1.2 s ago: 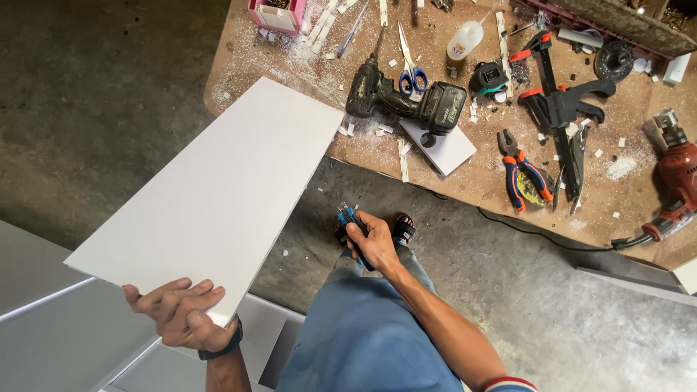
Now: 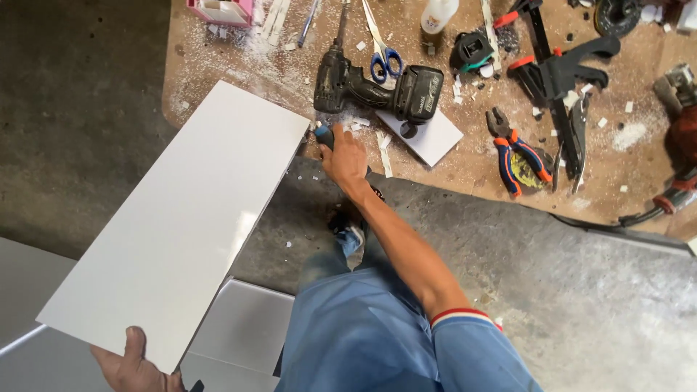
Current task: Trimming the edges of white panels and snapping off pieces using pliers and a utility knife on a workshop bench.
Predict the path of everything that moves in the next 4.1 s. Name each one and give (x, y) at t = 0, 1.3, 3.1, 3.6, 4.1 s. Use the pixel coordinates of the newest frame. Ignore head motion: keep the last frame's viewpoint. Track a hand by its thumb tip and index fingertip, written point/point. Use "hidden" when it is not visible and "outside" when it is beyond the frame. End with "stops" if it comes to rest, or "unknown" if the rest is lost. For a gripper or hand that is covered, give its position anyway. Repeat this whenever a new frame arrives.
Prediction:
large white rectangular panel: (183, 218) (191, 217) (189, 29) (202, 14) (100, 12)
blue and black utility knife: (330, 140) (323, 148) (329, 131) (321, 112) (335, 138)
left hand: (133, 326)/(103, 315) (147, 324)/(113, 312) outside outside outside
right hand: (324, 147)/(336, 128) (318, 156)/(326, 141) (331, 134)/(326, 105) (323, 123)/(318, 86) (334, 134)/(328, 115)

